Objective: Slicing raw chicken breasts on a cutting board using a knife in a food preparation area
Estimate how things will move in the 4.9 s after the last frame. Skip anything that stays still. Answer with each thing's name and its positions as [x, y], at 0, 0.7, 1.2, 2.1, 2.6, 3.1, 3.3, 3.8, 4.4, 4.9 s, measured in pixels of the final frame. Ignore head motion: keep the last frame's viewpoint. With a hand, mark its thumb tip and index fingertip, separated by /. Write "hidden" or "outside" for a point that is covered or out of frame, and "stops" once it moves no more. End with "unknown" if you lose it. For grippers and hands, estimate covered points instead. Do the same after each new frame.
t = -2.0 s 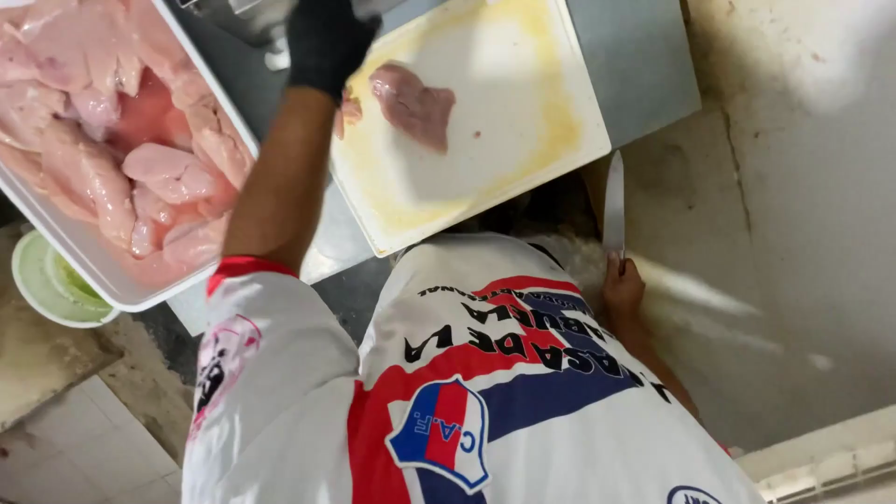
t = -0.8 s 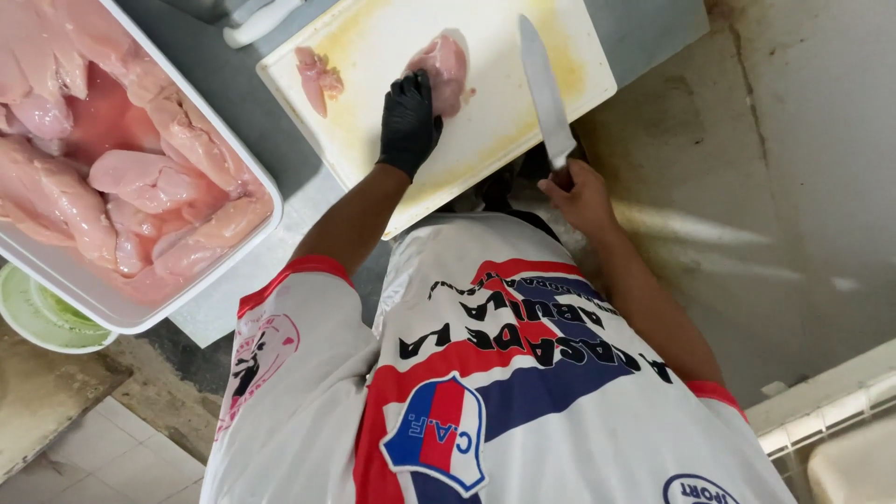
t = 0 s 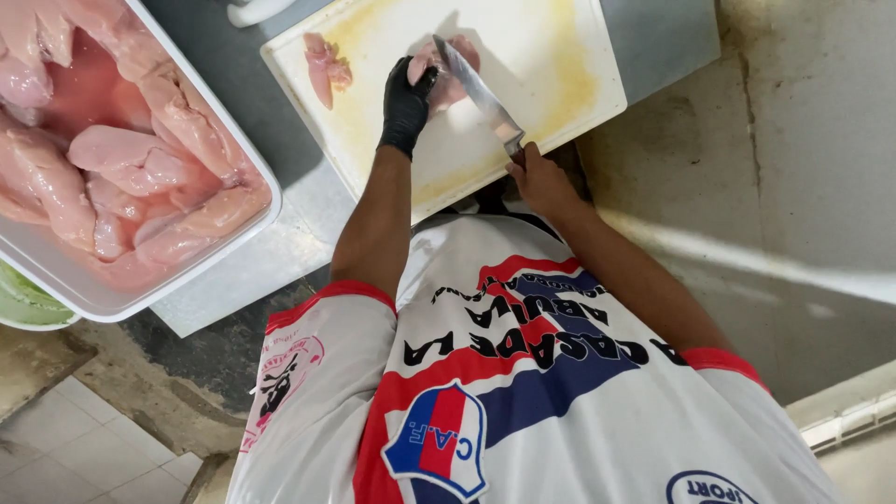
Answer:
large knife with dark handle: [489, 109] [455, 119] [513, 131] [600, 134] [567, 133] [561, 135] [576, 169] [579, 132] [627, 108] [615, 121]
large raw chicken breast: [451, 73] [424, 88] stops
small raw chicken strip: hidden [357, 97] [415, 140] [552, 67] [550, 58] [547, 64] [550, 65] [550, 65] [555, 48] [572, 53]
left hand: [429, 71]/[430, 74] [374, 79]/[380, 108] [418, 152]/[413, 102] [533, 68]/[533, 48] [510, 73]/[510, 68] [501, 75]/[499, 71] [493, 75]/[492, 68] [322, 65]/[327, 66] [544, 74]/[534, 57] [542, 69]/[540, 57]
right hand: [507, 163]/[523, 164] [482, 167]/[496, 163] [514, 182]/[529, 179] [587, 192]/[594, 192] [579, 188]/[581, 184] [576, 176]/[580, 172] [598, 210]/[601, 216] [597, 187]/[599, 192] [618, 165]/[619, 165] [605, 171]/[606, 169]

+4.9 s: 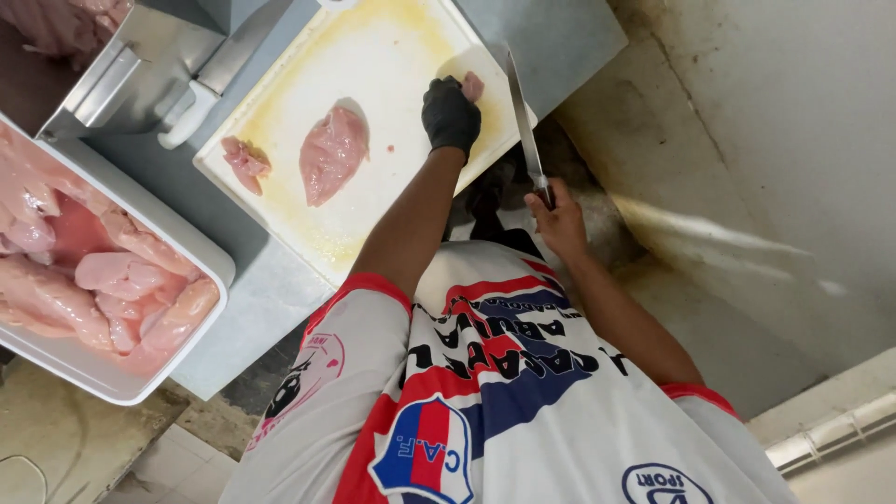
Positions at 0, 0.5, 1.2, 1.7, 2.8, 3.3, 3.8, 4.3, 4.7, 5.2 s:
large knife with dark handle: [529, 143] [501, 159] [473, 160] [463, 188] [480, 207] [475, 178] [476, 186] [502, 198] [525, 185] [512, 188]
large raw chicken breast: [333, 154] [333, 154] [333, 154] [333, 154] [333, 154] [333, 154] [333, 154] [333, 154] [333, 154] [361, 167]
small raw chicken strip: [470, 88] [447, 114] [455, 113] [460, 113] [452, 130] [448, 129] [449, 128] [456, 128] [435, 86] [416, 78]
left hand: [460, 103]/[456, 91] [436, 162]/[431, 113] [455, 128]/[448, 83] [455, 126]/[453, 83] [439, 112]/[445, 116] [432, 121]/[445, 104] [429, 118]/[438, 102] [448, 104]/[443, 94] [427, 70]/[416, 46] [371, 181]/[356, 166]
right hand: [528, 195]/[536, 189] [515, 196]/[513, 212] [485, 196]/[481, 216] [474, 217]/[473, 236] [501, 246]/[498, 254] [491, 216]/[489, 234] [491, 226]/[499, 247] [513, 238]/[515, 253] [531, 220]/[530, 236] [521, 223]/[522, 243]

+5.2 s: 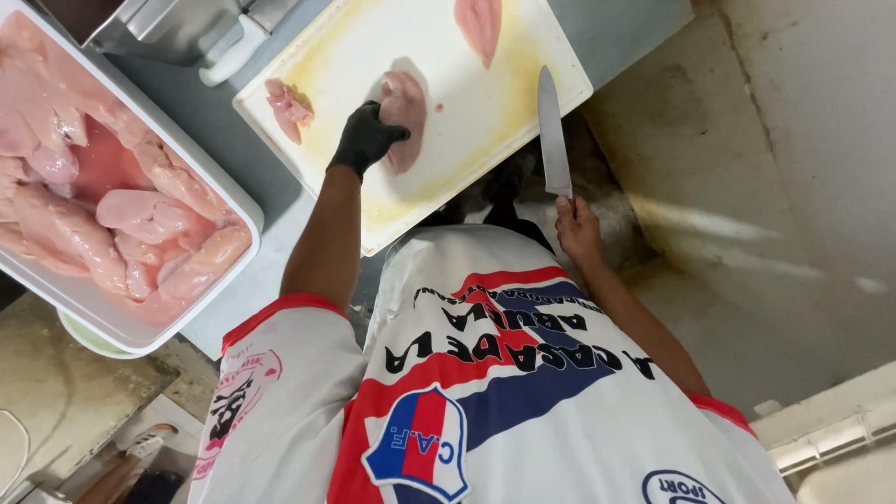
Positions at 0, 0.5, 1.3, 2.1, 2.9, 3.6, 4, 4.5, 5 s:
large knife with dark handle: [554, 157] [569, 160] [575, 169] [560, 162] [527, 170] [508, 129] [502, 143] [490, 161] [468, 164]
large raw chicken breast: [403, 120] [488, 106] [499, 99] [494, 100] [487, 121] stops
left hand: [409, 139]/[394, 123] [455, 109]/[447, 87] [380, 98]/[381, 72] [483, 115]/[465, 68] [461, 146]/[464, 112] [483, 161]/[498, 114] [486, 161]/[500, 114] [486, 153]/[503, 114] [488, 153]/[506, 115]
right hand: [560, 194]/[558, 216] [571, 199]/[568, 215] [573, 203]/[571, 222] [560, 201]/[559, 218] [541, 201]/[532, 224] [525, 160]/[522, 183] [518, 169]/[526, 197] [506, 183]/[515, 205] [480, 186]/[492, 209]

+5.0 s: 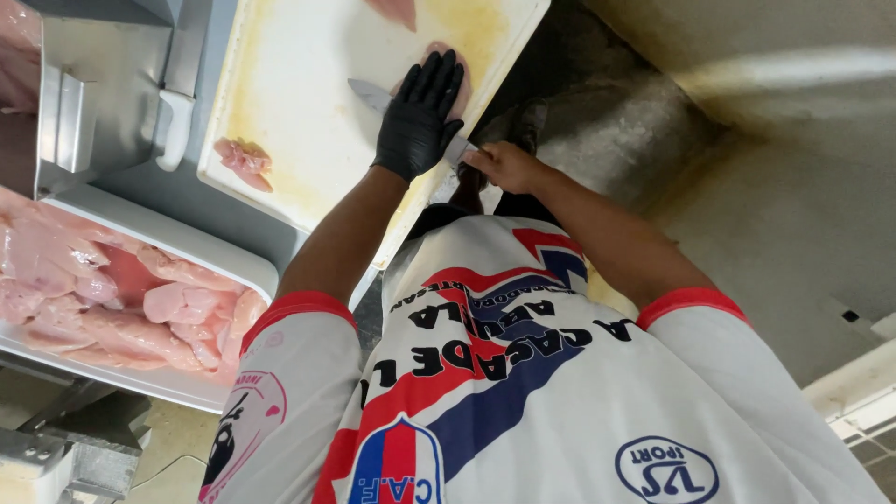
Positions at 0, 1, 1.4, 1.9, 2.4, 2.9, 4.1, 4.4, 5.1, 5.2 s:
large knife with dark handle: [445, 139] [536, 144] [511, 127] [478, 87] [471, 102] [456, 118] [456, 196] [465, 218] [508, 156] [486, 158]
large raw chicken breast: [442, 87] [431, 113] [431, 113] [437, 94] [435, 94] [438, 89] [431, 126] [433, 131] [411, 145] [411, 145]
thin raw chicken slice: hidden [431, 115] outside [379, 8] stops
left hand: [461, 119]/[461, 70] [413, 119]/[430, 89] [404, 20]/outside [457, 128]/[453, 72] [456, 123]/[455, 71] [457, 122]/[458, 72] [457, 117]/[461, 68] [447, 71]/[467, 42] [380, 187]/[392, 170] [368, 202]/[377, 185]
right hand: [467, 158]/[490, 176] [559, 170]/[568, 196] [536, 158]/[544, 184] [506, 121]/[516, 150] [498, 127]/[516, 152] [482, 142]/[507, 163] [486, 214]/[492, 227] [498, 225]/[505, 233] [531, 183]/[558, 203] [514, 183]/[542, 202]

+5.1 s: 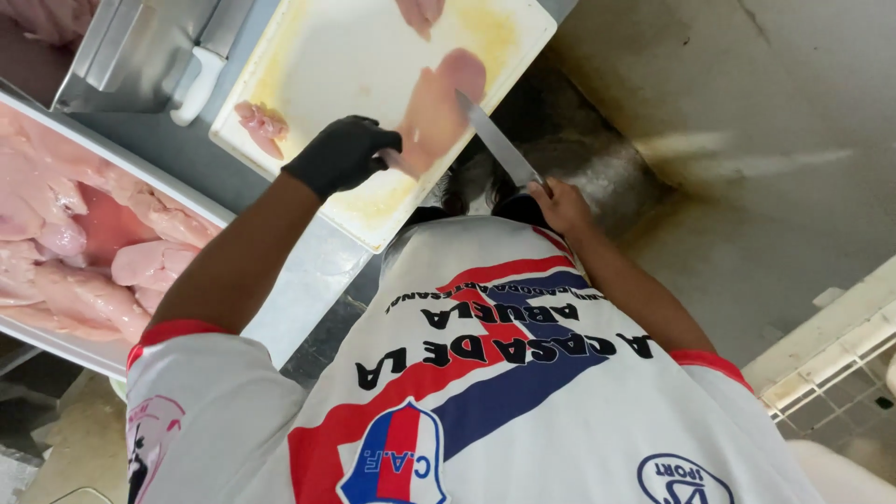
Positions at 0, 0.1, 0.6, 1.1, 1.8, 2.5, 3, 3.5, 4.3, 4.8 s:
large knife with dark handle: [508, 154] [489, 152] [461, 183] [561, 123] [584, 52] outside outside [472, 25] [440, 75] [441, 64]
large raw chicken breast: [441, 109] [441, 109] [441, 109] [441, 109] [441, 109] [445, 22] [311, 185] outside hidden hidden
thin raw chicken slice: [398, 158] [387, 168] [367, 199] outside outside hidden hidden hidden hidden hidden
left hand: [389, 163]/[403, 149] [377, 174]/[388, 159] [368, 208]/[370, 192] [468, 68]/[482, 40] outside [452, 30]/outside [288, 141]/[301, 156] [126, 10]/outside [125, 240]/[76, 266] [125, 217]/[72, 206]
right hand: [528, 179]/[549, 203] [513, 175]/[535, 199] [490, 193]/[514, 214] [575, 158]/[581, 185] [608, 75]/[621, 103] outside/[621, 6] outside [510, 23]/[504, 9] [447, 76]/[493, 53] [446, 66]/[488, 46]

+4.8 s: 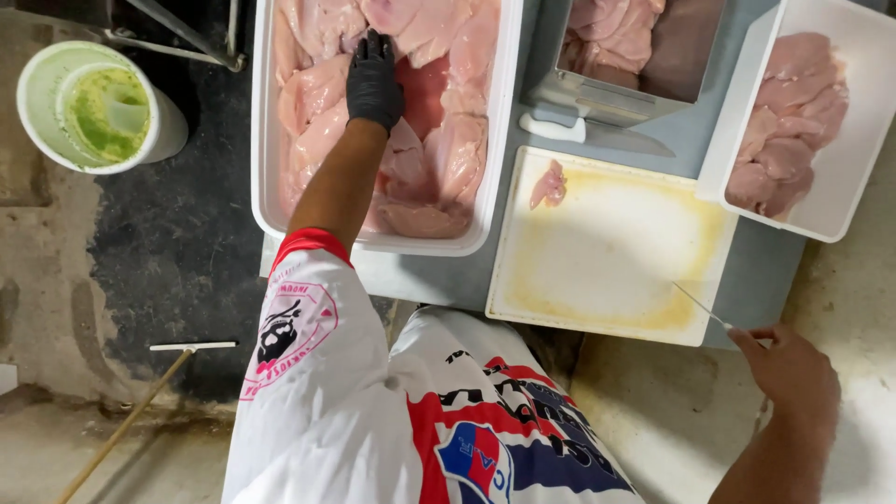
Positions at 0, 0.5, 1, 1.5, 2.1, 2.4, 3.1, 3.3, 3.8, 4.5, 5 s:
large knife with dark handle: [718, 321] [714, 311] [710, 321] [710, 326] [723, 330] [726, 329] [721, 334] [720, 335] [714, 328] [727, 341] [712, 345]
pale tapered raw chicken piece: hidden [392, 10] [386, 60] [332, 92] [544, 209] [615, 219] stops
plump raw chicken piece: [405, 157] [405, 157] [405, 157] [405, 157] [405, 157] [405, 157] [405, 155] [406, 158] [374, 96] [433, 123] [603, 265]
left hand: [393, 79]/[386, 32] [417, 46]/[418, 16] [369, 81]/[388, 51] [330, 115]/[322, 83] [537, 205]/[544, 193] [546, 165]/[564, 133] [384, 128]/[394, 114] [375, 139]/[386, 122] [328, 108]/[336, 85] [405, 138]/[396, 110] [623, 257]/[621, 227]
right hand: [734, 332]/[748, 346] [730, 323]/[741, 337] [721, 332]/[734, 349] [721, 331]/[736, 350] [737, 337]/[752, 354] [742, 339]/[759, 354] [733, 344]/[747, 359] [730, 343]/[742, 360] [722, 332]/[738, 351] [739, 351]/[751, 363] [737, 396]/[734, 389]

